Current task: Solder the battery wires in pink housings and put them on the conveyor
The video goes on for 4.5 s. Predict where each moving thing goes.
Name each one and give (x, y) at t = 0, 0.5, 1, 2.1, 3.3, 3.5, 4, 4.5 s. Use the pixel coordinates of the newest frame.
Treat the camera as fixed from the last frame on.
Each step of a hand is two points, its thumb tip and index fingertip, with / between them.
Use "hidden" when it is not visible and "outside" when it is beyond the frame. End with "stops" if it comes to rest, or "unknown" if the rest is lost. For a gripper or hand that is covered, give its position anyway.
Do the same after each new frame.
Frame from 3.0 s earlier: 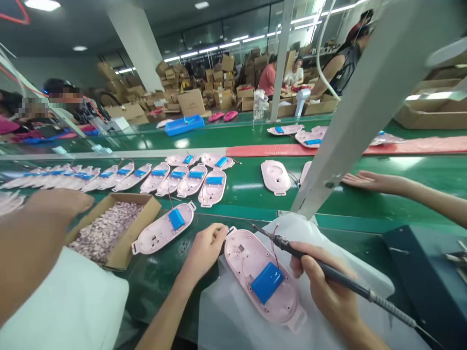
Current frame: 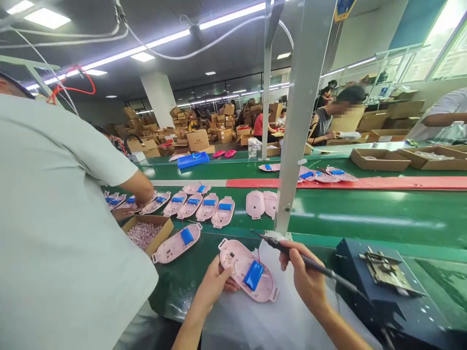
black soldering iron: (306, 261) (289, 253) (276, 256) (282, 262) stops
pink housing with blue battery: (247, 270) (254, 272) stops
left hand: (235, 262)/(229, 257) (243, 252)/(242, 247) (242, 258)/(243, 253) (237, 243)/(234, 257) stops
right hand: (289, 249)/(278, 248) (284, 242)/(276, 252) (285, 252)/(277, 252) (271, 252)/(265, 259) stops

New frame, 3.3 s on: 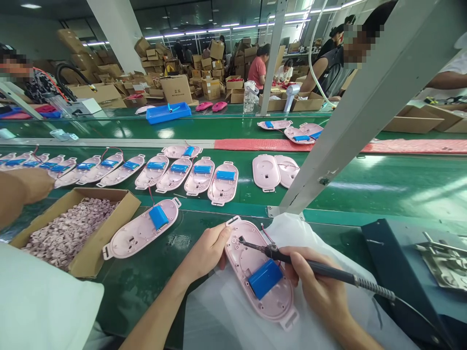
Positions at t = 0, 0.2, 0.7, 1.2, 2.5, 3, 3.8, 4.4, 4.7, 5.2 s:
black soldering iron: (310, 266) (311, 266) (312, 267) (311, 266) hidden outside outside (308, 284) (302, 282) (301, 283)
pink housing with blue battery: (260, 271) (260, 271) (260, 271) (260, 270) (253, 155) (270, 171) stops
pink housing with blue battery: (223, 183) (223, 183) (223, 183) (223, 183) (223, 183) (230, 179) (211, 205) (255, 270) stops
left hand: (231, 226)/(227, 248) (231, 226)/(228, 248) (232, 225)/(228, 248) (232, 225)/(227, 248) (248, 166)/(253, 170) (242, 182)/(242, 186) (187, 204)/(185, 214) (236, 228)/(220, 243) (236, 227)/(223, 243) (236, 227)/(225, 244)

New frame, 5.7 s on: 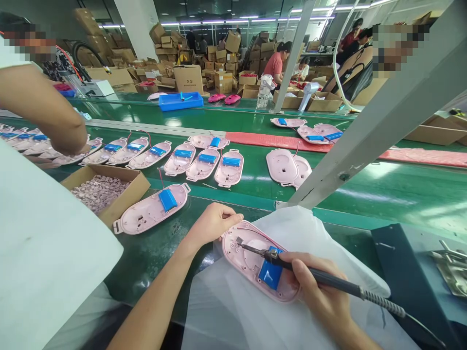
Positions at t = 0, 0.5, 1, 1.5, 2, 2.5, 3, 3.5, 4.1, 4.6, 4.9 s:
black soldering iron: (310, 272) (311, 271) (311, 272) (311, 273) (384, 291) (435, 323) (446, 330) (438, 326) (316, 275) (311, 272) (313, 273)
pink housing with blue battery: (261, 262) (262, 261) (262, 261) (262, 261) (233, 202) (273, 160) (283, 169) stops
pink housing with blue battery: (229, 168) (229, 168) (229, 168) (229, 168) (229, 168) (229, 168) (229, 168) (223, 178) (266, 264) (260, 261) (260, 262)
left hand: (246, 216)/(235, 231) (247, 217)/(234, 231) (247, 216)/(232, 230) (248, 217)/(230, 229) (208, 186)/(207, 193) (267, 168)/(273, 169) (235, 175)/(228, 184) (194, 169)/(191, 182) (241, 220)/(229, 235) (238, 220)/(225, 236) (238, 221)/(223, 236)
right hand: (290, 258)/(276, 260) (293, 258)/(277, 260) (293, 256)/(277, 260) (291, 259)/(277, 261) (376, 285)/(353, 259) (396, 293)/(423, 292) (411, 303)/(404, 281) (420, 309)/(391, 281) (298, 260)/(281, 261) (294, 256)/(280, 258) (294, 257)/(279, 260)

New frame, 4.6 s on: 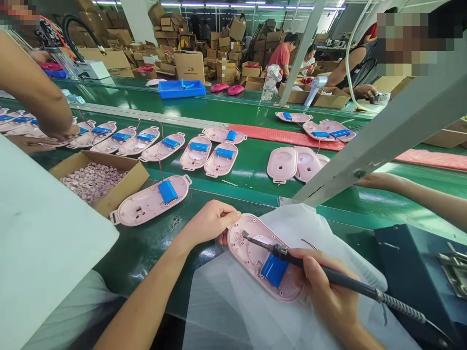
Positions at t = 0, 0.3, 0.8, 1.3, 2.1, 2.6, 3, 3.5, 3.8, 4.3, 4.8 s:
black soldering iron: (321, 271) (322, 272) (320, 271) (319, 271) (319, 272) (321, 273) (346, 280) (413, 310) outside (455, 339) (430, 324)
pink housing with blue battery: (266, 258) (267, 259) (267, 258) (267, 258) (268, 259) (270, 258) (266, 246) (271, 161) (286, 164) stops
pink housing with blue battery: (221, 159) (221, 159) (221, 159) (221, 159) (221, 159) (221, 159) (221, 159) (221, 159) (221, 159) (250, 158) (297, 257)
left hand: (242, 215)/(229, 231) (243, 215)/(227, 230) (243, 215)/(226, 231) (242, 214)/(226, 230) (242, 214)/(228, 231) (243, 215)/(228, 232) (234, 207)/(221, 223) (256, 175)/(260, 172) (258, 170)/(256, 174) (222, 164)/(220, 172) (231, 196)/(217, 206)
right hand: (303, 254)/(287, 255) (303, 254)/(285, 258) (301, 253)/(286, 257) (300, 253)/(285, 256) (302, 256)/(286, 259) (301, 256)/(283, 258) (327, 266)/(310, 255) (399, 304)/(386, 277) (424, 304)/(448, 302) (403, 290)/(410, 292) (417, 313)/(387, 289)

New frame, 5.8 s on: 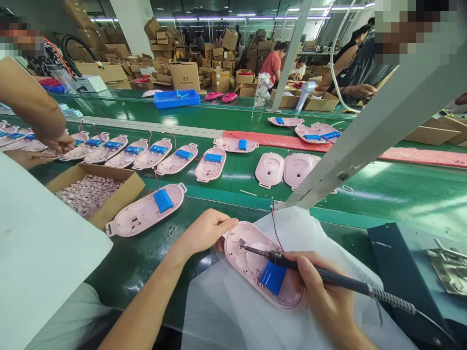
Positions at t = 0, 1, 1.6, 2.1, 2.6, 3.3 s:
black soldering iron: (315, 273) (315, 273) (315, 273) (315, 273) (315, 274) (325, 271)
right hand: (298, 254)/(281, 263) (296, 256)/(280, 264) (296, 256)/(281, 263) (295, 257)/(280, 263) (296, 257)/(281, 265) (308, 255)/(290, 260)

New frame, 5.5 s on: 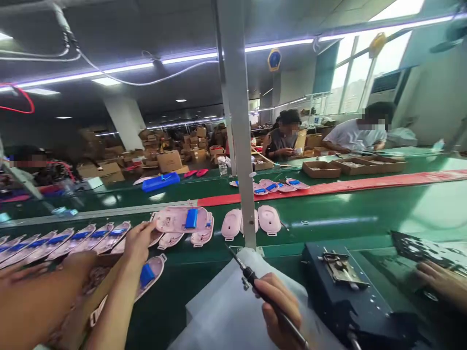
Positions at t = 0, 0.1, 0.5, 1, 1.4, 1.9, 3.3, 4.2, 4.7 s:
black soldering iron: (274, 306) (272, 310) (257, 293) (253, 288) (250, 289) (249, 290) (252, 291) (251, 285) (261, 295)
pink housing with blue battery: (181, 220) (187, 231) (224, 298) (218, 291) (217, 290) (217, 289) (218, 290) (219, 294) (218, 212)
right hand: (267, 304)/(254, 284) (273, 315)/(258, 293) (246, 281)/(239, 291) (244, 279)/(240, 290) (240, 281)/(236, 291) (241, 281)/(236, 290) (243, 284)/(237, 291) (244, 279)/(237, 279) (258, 302)/(246, 281)

